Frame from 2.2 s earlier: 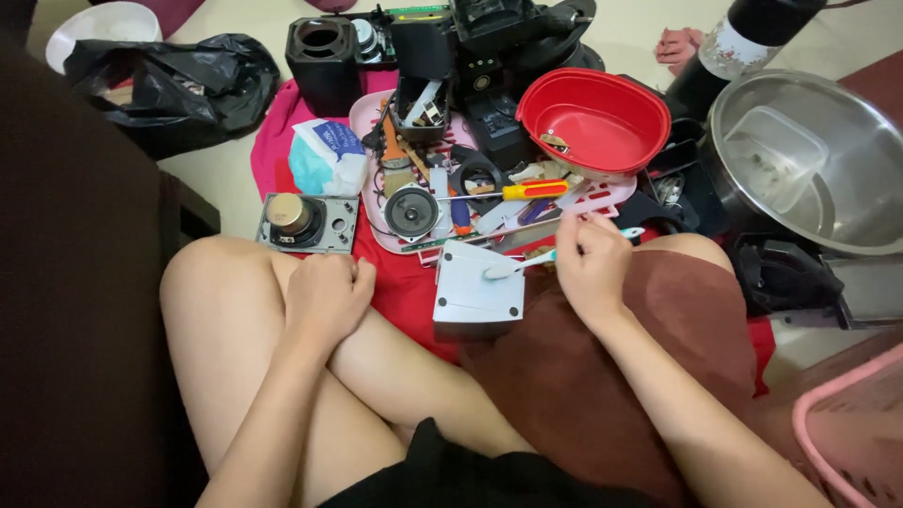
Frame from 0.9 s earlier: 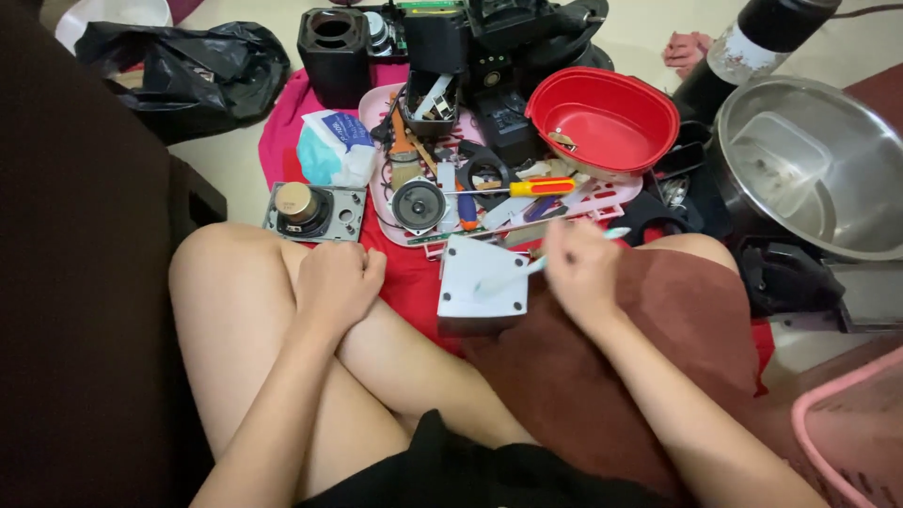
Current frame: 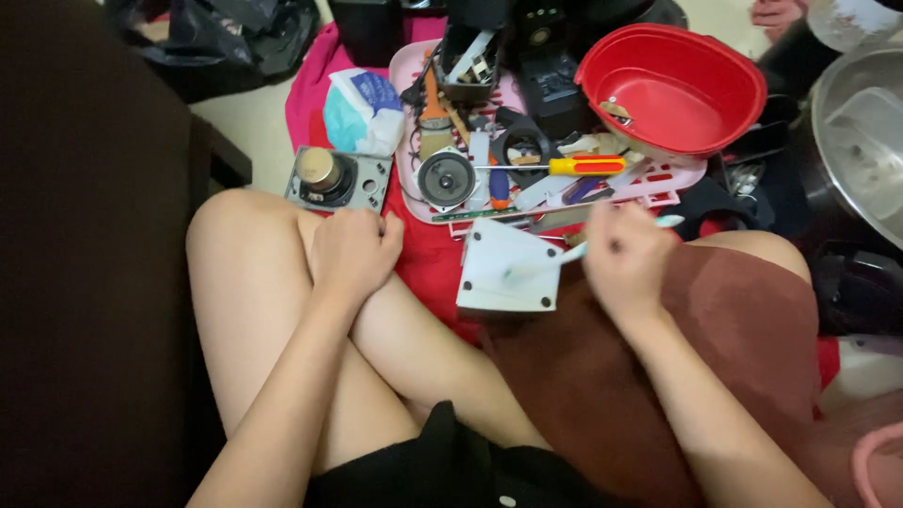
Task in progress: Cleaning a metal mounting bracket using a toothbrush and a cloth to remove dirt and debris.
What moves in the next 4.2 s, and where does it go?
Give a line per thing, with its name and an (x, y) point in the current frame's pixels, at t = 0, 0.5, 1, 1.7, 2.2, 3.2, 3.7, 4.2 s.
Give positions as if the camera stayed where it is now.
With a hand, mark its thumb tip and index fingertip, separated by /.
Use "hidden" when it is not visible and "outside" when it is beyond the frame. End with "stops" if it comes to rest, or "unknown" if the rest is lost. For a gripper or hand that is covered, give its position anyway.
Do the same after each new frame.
white and teal toothbrush: (578, 251) (582, 234) (599, 237) (627, 245) (582, 250) (609, 255) (594, 261) (619, 256)
silver and black box-shaped bracket housing: (509, 271) (509, 271) (520, 256) (520, 255) (511, 256) (507, 254) (519, 253) (527, 249)
left hand: (392, 219)/(377, 254) (403, 234)/(392, 250) (463, 236)/(485, 239) (484, 238)/(498, 234) (479, 236)/(492, 230) (478, 235)/(492, 228) (487, 236)/(500, 228) (494, 231)/(507, 227)
right hand: (601, 206)/(601, 253) (597, 202)/(598, 242) (590, 247)/(593, 249) (632, 254)/(632, 243) (572, 254)/(587, 249) (603, 265)/(626, 259) (592, 268)/(614, 264) (616, 265)/(635, 258)

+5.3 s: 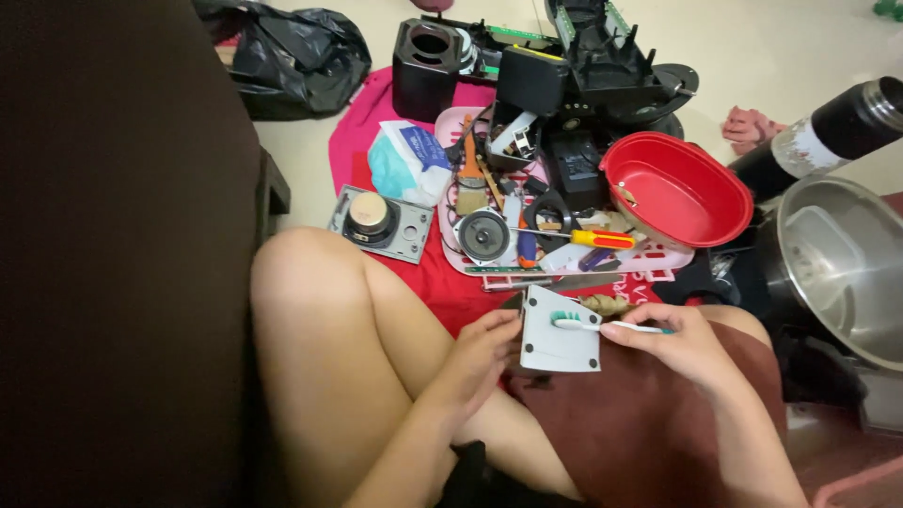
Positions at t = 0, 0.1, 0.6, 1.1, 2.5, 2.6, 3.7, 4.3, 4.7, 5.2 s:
white and teal toothbrush: (611, 327) (610, 327) (601, 322) (600, 324) (596, 326) (598, 324) (597, 331) (586, 325) stops
silver and black box-shaped bracket housing: (557, 334) (558, 333) (548, 337) (532, 334) (621, 369) stops
left hand: (525, 317)/(531, 311) (524, 321)/(532, 314) (512, 324)/(517, 319) (498, 318)/(507, 319) (484, 347)/(465, 347) (482, 333)/(460, 333) (428, 337)/(422, 341) (389, 300)/(379, 306) (371, 263)/(360, 265) (394, 315)/(389, 316)
right hand: (603, 336)/(615, 332) (606, 334)/(617, 333) (590, 332)/(607, 327) (598, 336)/(616, 330) (592, 338)/(603, 334) (592, 338)/(603, 333) (589, 339)/(600, 336) (583, 335)/(595, 334) stops

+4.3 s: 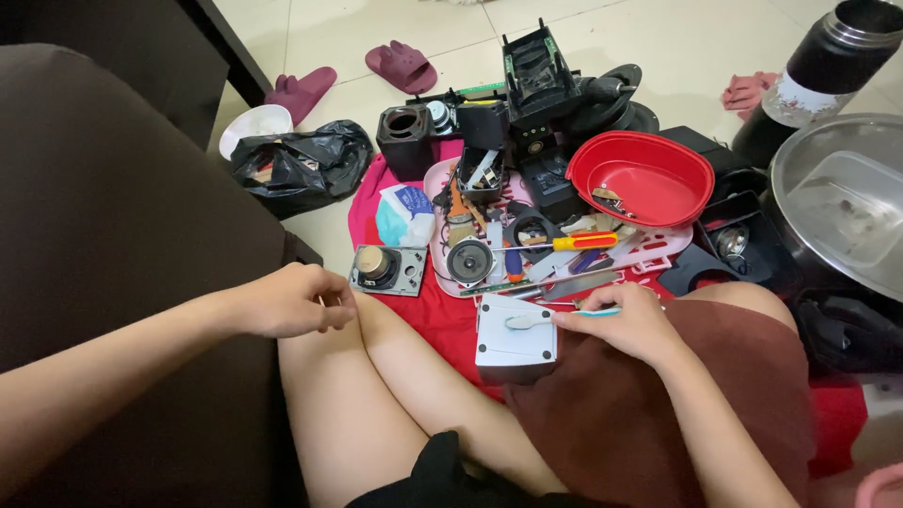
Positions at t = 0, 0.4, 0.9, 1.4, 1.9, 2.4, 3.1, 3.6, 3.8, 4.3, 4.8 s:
white and teal toothbrush: (564, 316) (566, 318) (567, 315) (556, 313) (561, 312) (569, 313) (583, 303) (577, 319) (591, 306) (604, 312) (612, 308)
left hand: (343, 317)/(341, 324) (328, 292)/(329, 297) (361, 331)/(364, 334) (383, 346)/(382, 350) (375, 356)/(362, 360) (379, 383)/(375, 388) (378, 361)/(371, 359) (410, 379)/(401, 377) (425, 380)/(419, 379) (472, 330)/(483, 303) (478, 299)/(488, 298)
right hand: (559, 326)/(581, 324) (558, 327)/(578, 325) (558, 326)/(580, 325) (547, 322)/(573, 321) (554, 323)/(577, 322) (566, 315)/(593, 332) (572, 309)/(595, 313) (569, 330)/(588, 324) (576, 312)/(598, 317) (592, 323)/(611, 320) (611, 308)/(620, 310)

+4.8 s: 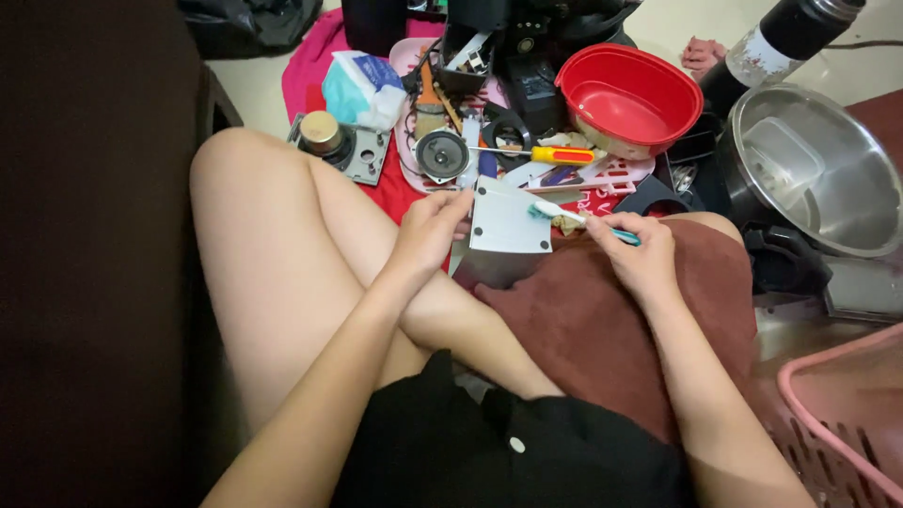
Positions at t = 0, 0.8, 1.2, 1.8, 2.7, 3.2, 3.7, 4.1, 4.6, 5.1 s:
white and teal toothbrush: (587, 223) (581, 220) (590, 220) (608, 234) (598, 216) (593, 221) (622, 221) (619, 218) (630, 222) (609, 210)
left hand: (471, 194)/(470, 201) (480, 214)/(491, 221) (503, 238)/(480, 208) (498, 242)/(485, 242) (490, 246)/(483, 240) (497, 256)/(481, 234) stops
right hand: (587, 222)/(593, 225) (568, 215)/(581, 233) (578, 216)/(595, 231) (595, 235)/(610, 239) (584, 220)/(602, 223) (575, 224)/(596, 227) (594, 217)/(615, 221) (593, 218)/(613, 215) (605, 217)/(622, 219) (596, 212)/(611, 209)

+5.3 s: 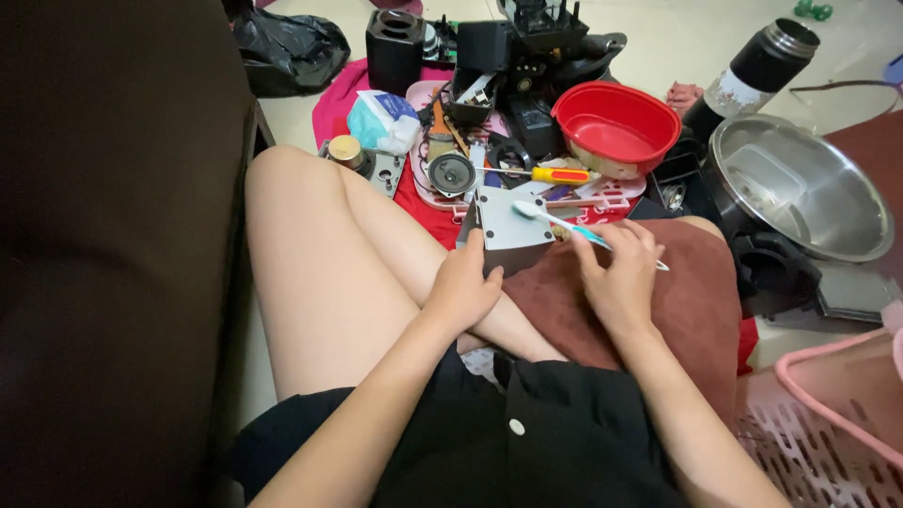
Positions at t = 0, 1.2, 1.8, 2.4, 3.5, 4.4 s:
white and teal toothbrush: (583, 231) (570, 222) (561, 229) (593, 224) (564, 226) (575, 231)
right hand: (577, 234)/(586, 231) (586, 242)/(587, 227) (570, 245)/(576, 234) (603, 243)/(608, 231) (574, 246)/(579, 232) (590, 249)/(595, 234)

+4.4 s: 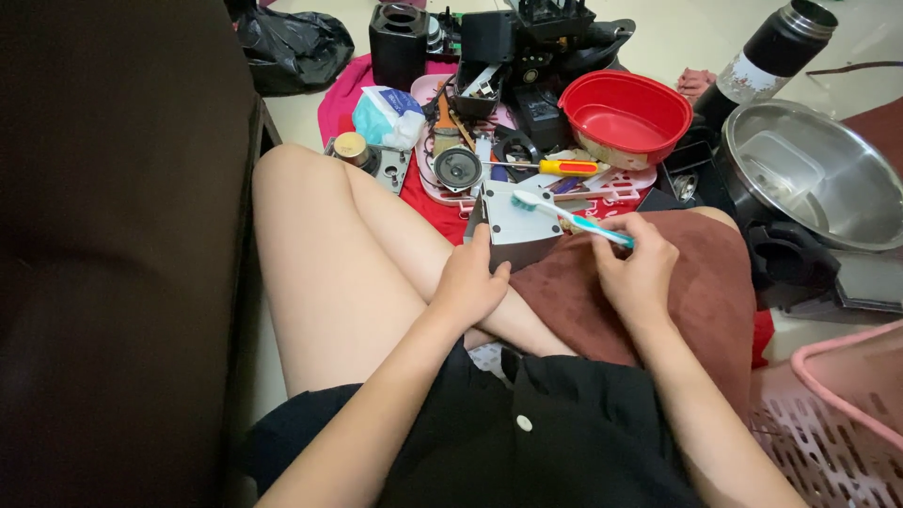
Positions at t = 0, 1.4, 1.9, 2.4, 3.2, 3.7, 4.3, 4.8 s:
white and teal toothbrush: (580, 222) (602, 224) (588, 227) (732, 227) (652, 203) (623, 198) (590, 193) (590, 193)
left hand: (504, 266)/(492, 245) (501, 267)/(489, 243) (503, 268)/(489, 247) (498, 270)/(486, 243) (500, 268)/(489, 249) (502, 270)/(488, 250) (499, 272)/(486, 238) (604, 291)/(619, 257)
right hand: (595, 240)/(600, 225) (626, 241)/(625, 229) (611, 243)/(609, 229) (726, 207)/(683, 202) (626, 212)/(628, 212) (604, 200)/(606, 206) (690, 217)/(689, 211) (733, 255)/(729, 273)

